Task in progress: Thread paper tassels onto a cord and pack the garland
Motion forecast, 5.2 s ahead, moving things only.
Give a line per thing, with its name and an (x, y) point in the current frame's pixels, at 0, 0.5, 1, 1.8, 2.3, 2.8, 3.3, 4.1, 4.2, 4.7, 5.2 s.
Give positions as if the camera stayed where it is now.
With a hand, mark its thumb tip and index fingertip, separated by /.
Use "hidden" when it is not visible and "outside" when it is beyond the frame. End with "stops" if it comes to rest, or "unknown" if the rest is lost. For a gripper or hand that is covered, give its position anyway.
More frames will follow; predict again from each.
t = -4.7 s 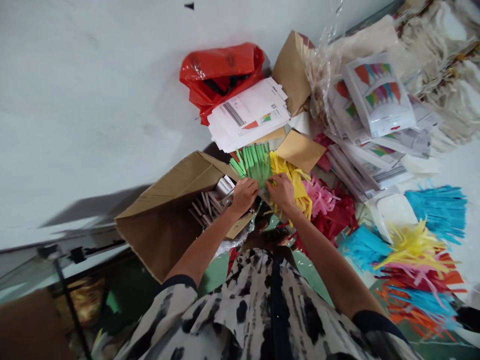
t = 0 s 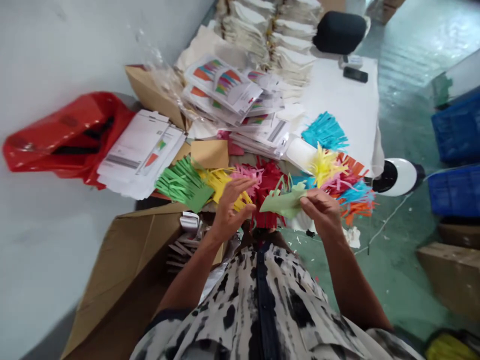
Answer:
green fringed paper sheet: (284, 202) (312, 233) (334, 207) (310, 216) (310, 217) (306, 217) (305, 217) (310, 218) stops
left hand: (257, 206)/(258, 185) (326, 231)/(309, 228) (311, 204)/(315, 202) (298, 233)/(306, 228) (304, 219)/(301, 221) (298, 213)/(293, 212) (298, 213)/(293, 211) (300, 231)/(309, 226) (301, 231)/(309, 226) (297, 220)/(299, 220) (305, 223)/(307, 219)
right hand: (301, 199)/(301, 202) (327, 243)/(328, 242) (360, 216)/(357, 218) (318, 235)/(311, 229) (316, 225)/(313, 224) (315, 220)/(314, 224) (316, 217)/(315, 224) (317, 236)/(312, 227) (315, 236)/(309, 227) (315, 232)/(310, 227) (315, 228)/(311, 227)

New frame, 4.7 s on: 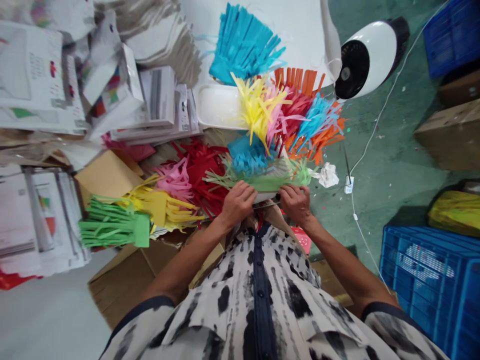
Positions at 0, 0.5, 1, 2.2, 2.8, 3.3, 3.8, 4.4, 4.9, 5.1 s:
left hand: (253, 197)/(258, 193) (267, 192)/(269, 185) (266, 197)/(269, 193) (265, 195)/(274, 190) (260, 197)/(266, 193) (268, 190)/(267, 192) (259, 185)/(255, 185) (266, 194)/(271, 188) (266, 194)/(267, 192) (271, 191)/(269, 190)

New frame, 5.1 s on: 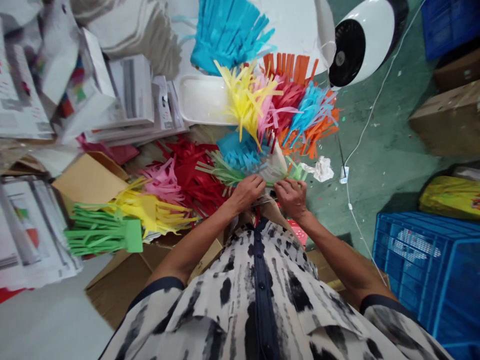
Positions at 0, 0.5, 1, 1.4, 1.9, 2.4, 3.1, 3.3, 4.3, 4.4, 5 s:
green fringed paper sheet: (269, 184) (266, 184) (265, 183) (266, 182) (264, 194) (262, 200) (235, 234) (223, 223) (186, 179) (185, 176) (190, 176)
left hand: (265, 188)/(264, 187) (259, 182)/(256, 182) (255, 179)/(254, 178) (254, 191)/(262, 184) (260, 204)/(265, 200) (260, 206)/(260, 208) (240, 225)/(243, 215) (225, 219)/(223, 206) (183, 156)/(191, 163) (181, 153)/(188, 159) (179, 149)/(184, 148)
right hand: (276, 188)/(273, 185) (274, 183)/(275, 185) (276, 182)/(278, 185) (277, 187)/(272, 184) (270, 198)/(263, 191) (270, 204)/(262, 202) (249, 198)/(236, 197) (221, 190)/(216, 189) (206, 109)/(209, 111) (208, 109)/(211, 112) (189, 114)/(194, 117)

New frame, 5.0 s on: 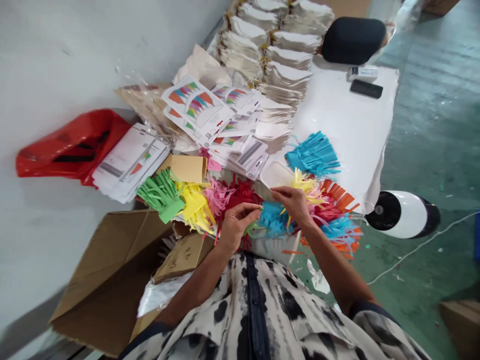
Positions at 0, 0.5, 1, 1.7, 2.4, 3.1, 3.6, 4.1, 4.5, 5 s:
green fringed paper sheet: (253, 225) (245, 224) (241, 229) (243, 234) (246, 233) (259, 259) (256, 248) (292, 194) (278, 192) (278, 192)
left hand: (261, 211)/(260, 209) (263, 221)/(254, 216) (259, 225)/(250, 223) (260, 230)/(254, 234) (260, 232)/(257, 232) (267, 245)/(267, 247) (261, 245)/(264, 247) (174, 223)/(174, 218) (170, 219)/(176, 216) (158, 215)/(159, 218)
right hand: (272, 192)/(271, 190) (267, 219)/(266, 209) (264, 223)/(263, 217) (265, 227)/(265, 221) (265, 230)/(265, 227) (269, 242)/(269, 244) (266, 239)/(263, 238) (283, 216)/(281, 205) (265, 228)/(261, 219) (172, 215)/(165, 208)

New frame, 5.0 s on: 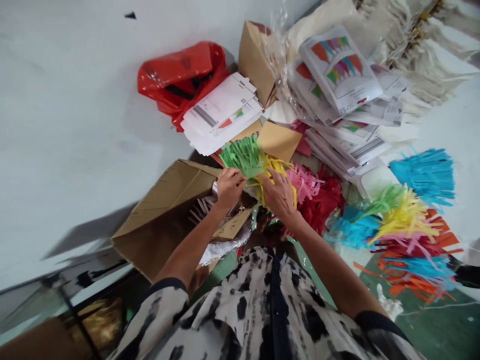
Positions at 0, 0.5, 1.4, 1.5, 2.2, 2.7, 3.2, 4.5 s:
stack of green fringed paper: (243, 157) (238, 157) (235, 156) (241, 159) (243, 154) (248, 162) (235, 140) (253, 163)
green fringed paper sheet: hidden (242, 170) (223, 139) (226, 131) (344, 177) (388, 240) (373, 249) (392, 352)
left hand: (246, 178)/(246, 182) (233, 179)/(232, 176) (224, 153)/(221, 149) (231, 157)/(227, 154) (244, 162)/(241, 152) (254, 193)/(259, 190) (219, 129)/(219, 124) outside/(381, 326)
right hand: (266, 185)/(259, 175) (251, 170)/(248, 172) (225, 120)/(222, 122) (227, 107)/(223, 106) (395, 187)/(388, 184) (433, 261)/(424, 253) (410, 269)/(400, 262) (408, 348)/(403, 299)

